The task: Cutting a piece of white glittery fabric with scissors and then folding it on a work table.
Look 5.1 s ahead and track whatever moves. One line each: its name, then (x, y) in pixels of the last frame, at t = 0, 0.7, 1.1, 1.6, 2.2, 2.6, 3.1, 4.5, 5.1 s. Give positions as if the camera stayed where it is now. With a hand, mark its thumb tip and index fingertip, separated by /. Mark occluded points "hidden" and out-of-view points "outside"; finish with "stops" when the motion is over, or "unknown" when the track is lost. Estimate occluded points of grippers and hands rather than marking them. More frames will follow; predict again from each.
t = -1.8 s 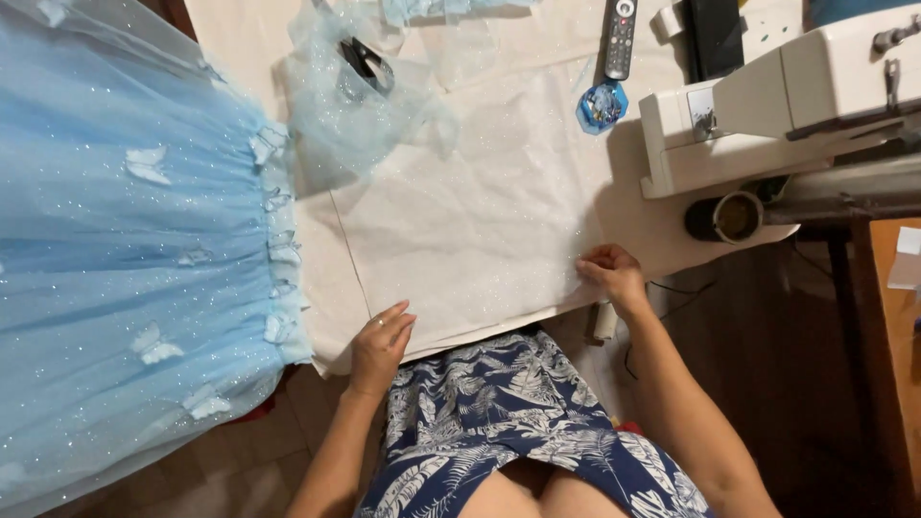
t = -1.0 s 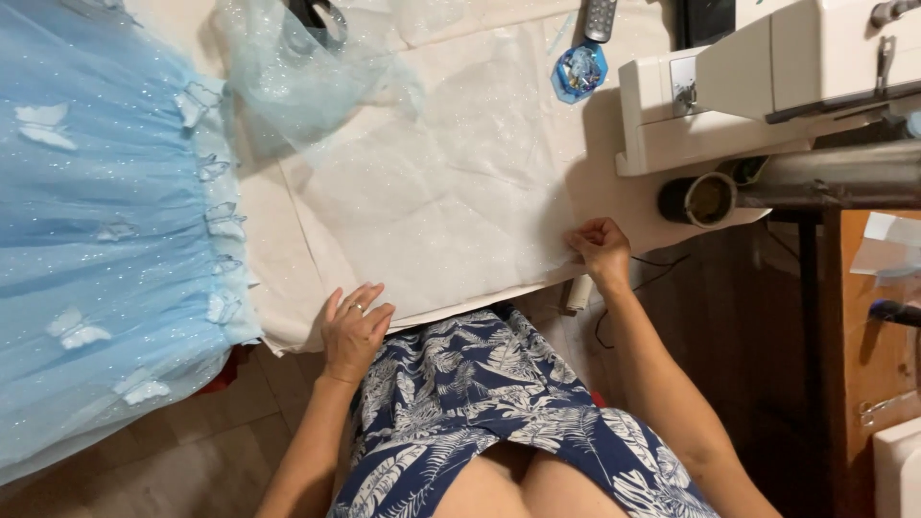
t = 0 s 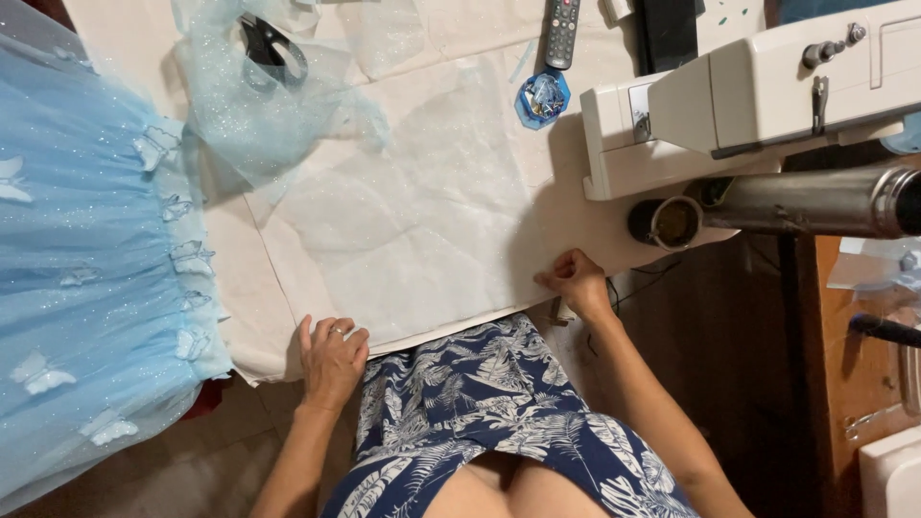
long pale blue glitter tulle strip: (245, 79) (245, 79) (245, 79) (245, 79) (245, 79) (245, 79) (245, 79) (245, 79) (194, 29)
left hand: (363, 341)/(364, 338) (410, 276)/(401, 264) (431, 272)/(417, 238) (440, 284)/(424, 232) (440, 288)/(429, 233) (440, 289)/(426, 239) (435, 294)/(424, 240) (353, 209)/(300, 177) outside
right hand: (538, 278)/(556, 270) (532, 269)/(547, 255) (427, 230)/(418, 205) (484, 99)/(503, 58) (495, 55)/(509, 43) (450, 130)/(449, 93) (426, 137)/(448, 81) (422, 185)/(446, 115) (420, 187)/(446, 115)

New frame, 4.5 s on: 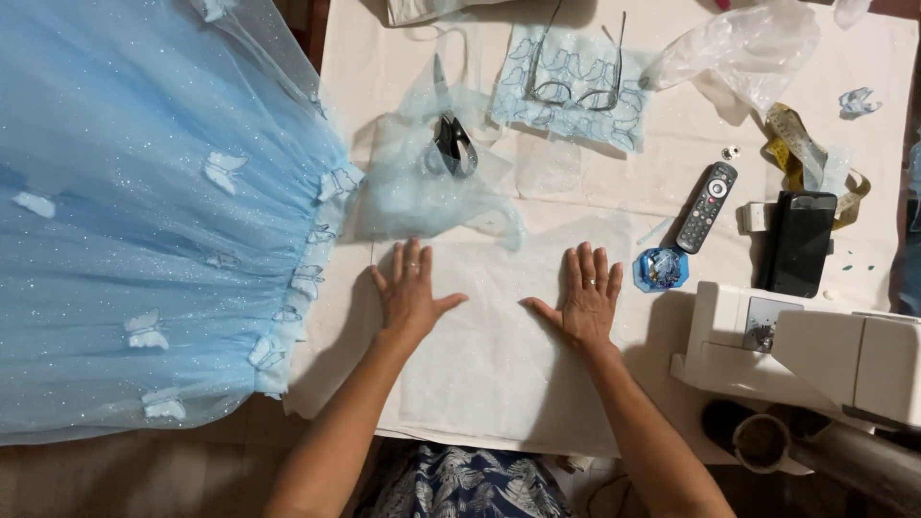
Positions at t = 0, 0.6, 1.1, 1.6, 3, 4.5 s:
triangular pale blue glitter tulle piece: (439, 213) (439, 213) (439, 213) (426, 159) (455, 194) (432, 336)
long pale blue glitter tulle strip: (424, 151) (415, 121) hidden hidden (422, 101) (422, 101)
left hand: (461, 299)/(428, 253) (385, 85)/(380, 87) unknown
right hand: (527, 301)/(571, 251) (524, 303)/(571, 251) (532, 271)/(567, 246) (495, 138)/(499, 141) (608, 188)/(604, 188) (614, 362)/(622, 357)

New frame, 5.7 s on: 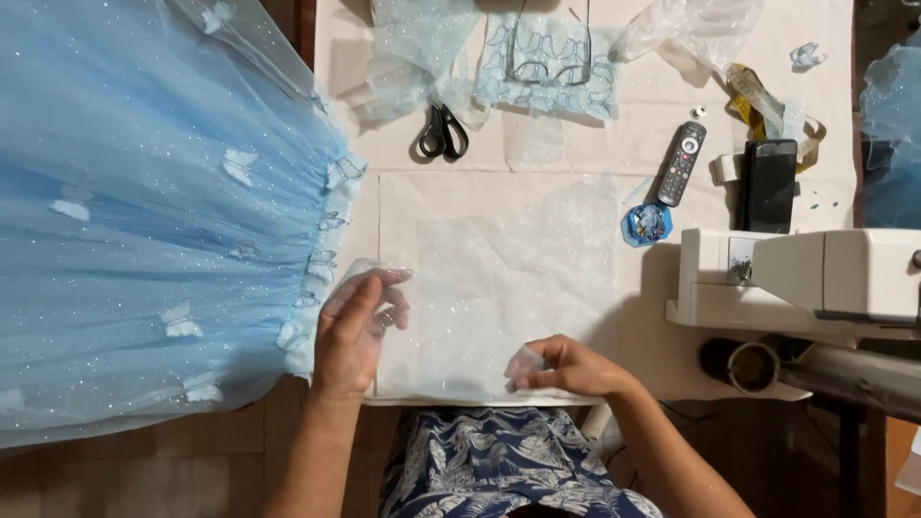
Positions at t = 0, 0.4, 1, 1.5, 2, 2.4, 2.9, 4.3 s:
triangular pale blue glitter tulle piece: (446, 331) (468, 301) (477, 301) (499, 318) (487, 412) (422, 299) (472, 306) (466, 197)
left hand: (373, 281)/(391, 270) (354, 281)/(363, 267) (327, 291)/(330, 273) (371, 371)/(380, 331) (463, 408)/(467, 419) (322, 254)/(328, 253) (398, 271)/(421, 269) (403, 179)/(386, 148)
right hand: (519, 385)/(506, 378) (578, 293)/(571, 289) (589, 286)/(583, 285) (590, 332)/(573, 335) (546, 334)/(462, 334) (492, 423)/(468, 422) (574, 333)/(545, 326) (598, 167)/(602, 165)

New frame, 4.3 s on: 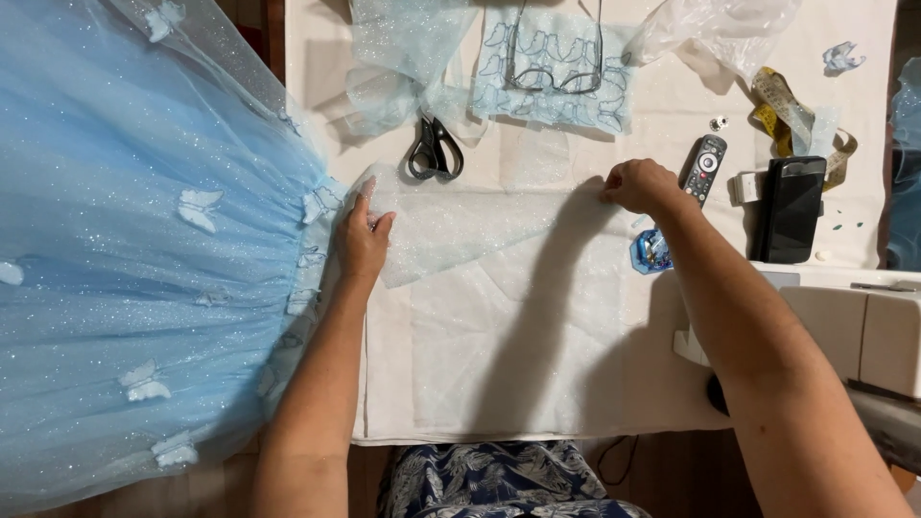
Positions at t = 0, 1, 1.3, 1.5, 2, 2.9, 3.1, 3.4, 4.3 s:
triangular pale blue glitter tulle piece: (460, 223) (451, 226) stops
left hand: (391, 211)/(371, 177) (368, 216)/(355, 185) (361, 215)/(352, 185) (365, 215)/(348, 186) (360, 263)/(344, 213) (487, 409)/(482, 356) (485, 411)/(481, 356) (490, 405)/(479, 356) (501, 368)/(501, 304)
right hand: (607, 195)/(611, 191) (584, 202)/(590, 180) (541, 239)/(575, 204) (539, 238)/(575, 204) (539, 239)/(576, 204) (619, 367)/(623, 366) (623, 372)/(632, 368) (620, 398)/(636, 387) (565, 188)/(591, 178)

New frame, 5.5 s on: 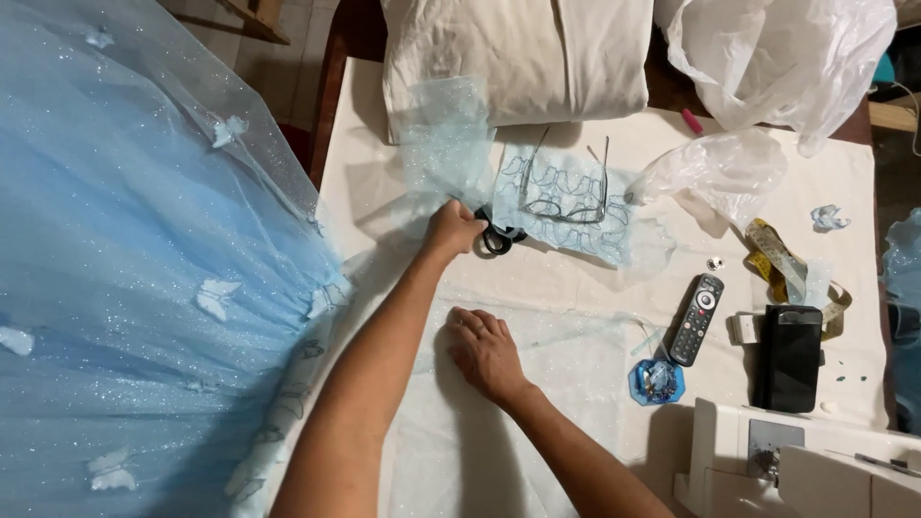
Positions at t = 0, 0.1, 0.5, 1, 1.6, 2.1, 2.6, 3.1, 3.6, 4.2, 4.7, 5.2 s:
long pale blue glitter tulle strip: (443, 151) (445, 139) (424, 113) (367, 269) outside outside outside outside outside outside outside outside
left hand: (480, 221)/(469, 220) (457, 191)/(434, 198) (410, 91)/(403, 101) unknown
right hand: (455, 347)/(451, 327) (455, 347)/(450, 328) (452, 350)/(454, 324) (450, 335)/(467, 288) outside outside outside outside outside outside (484, 322)/(486, 320) (517, 254)/(520, 265)

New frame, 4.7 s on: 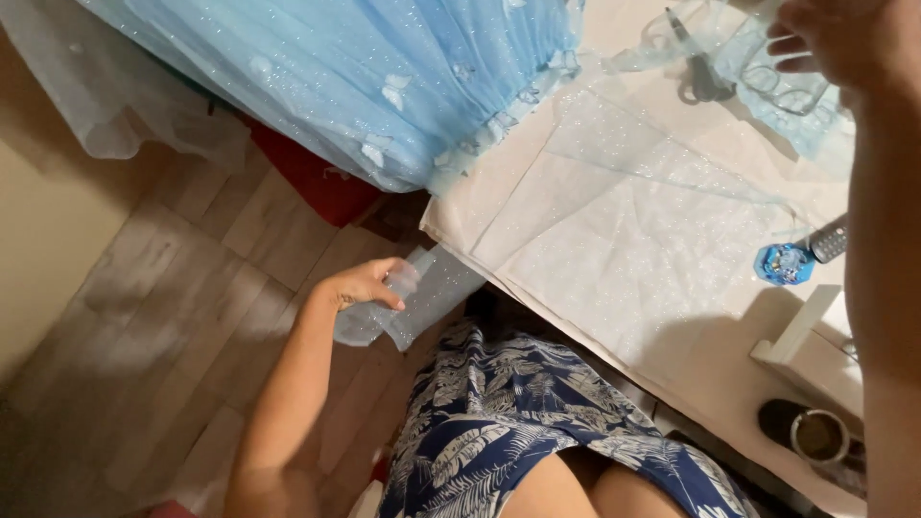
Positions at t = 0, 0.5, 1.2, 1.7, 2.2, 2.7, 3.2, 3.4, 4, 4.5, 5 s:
triangular pale blue glitter tulle piece: (633, 144) (633, 144) (633, 144) (633, 144) (633, 144) (633, 144) (615, 138) (636, 112) (869, 70) (857, 91) (857, 91)
long pale blue glitter tulle strip: (497, 223) (461, 233) (427, 252) (495, 289) (517, 266) (499, 246) (514, 224) (509, 228) (513, 230) (501, 271) (512, 272)
left hand: (403, 308)/(409, 271) (379, 290)/(388, 257) (305, 236)/(311, 242) (417, 242)/(418, 214) (511, 269)/(519, 224) (509, 246)/(534, 228) (569, 259)/(563, 239) (567, 268)/(560, 240) (569, 249)/(560, 242) (569, 305)/(553, 314) (514, 268)/(538, 306)
right hand: (785, 12)/(785, 14) (795, 21)/(789, 34) (802, 75)/(805, 74) (544, 328)/(517, 337) (544, 228)/(506, 228) (624, 106)/(619, 105) (623, 93)/(629, 93) (645, 77)/(651, 76) outside (527, 245)/(503, 282) (551, 200)/(551, 186)

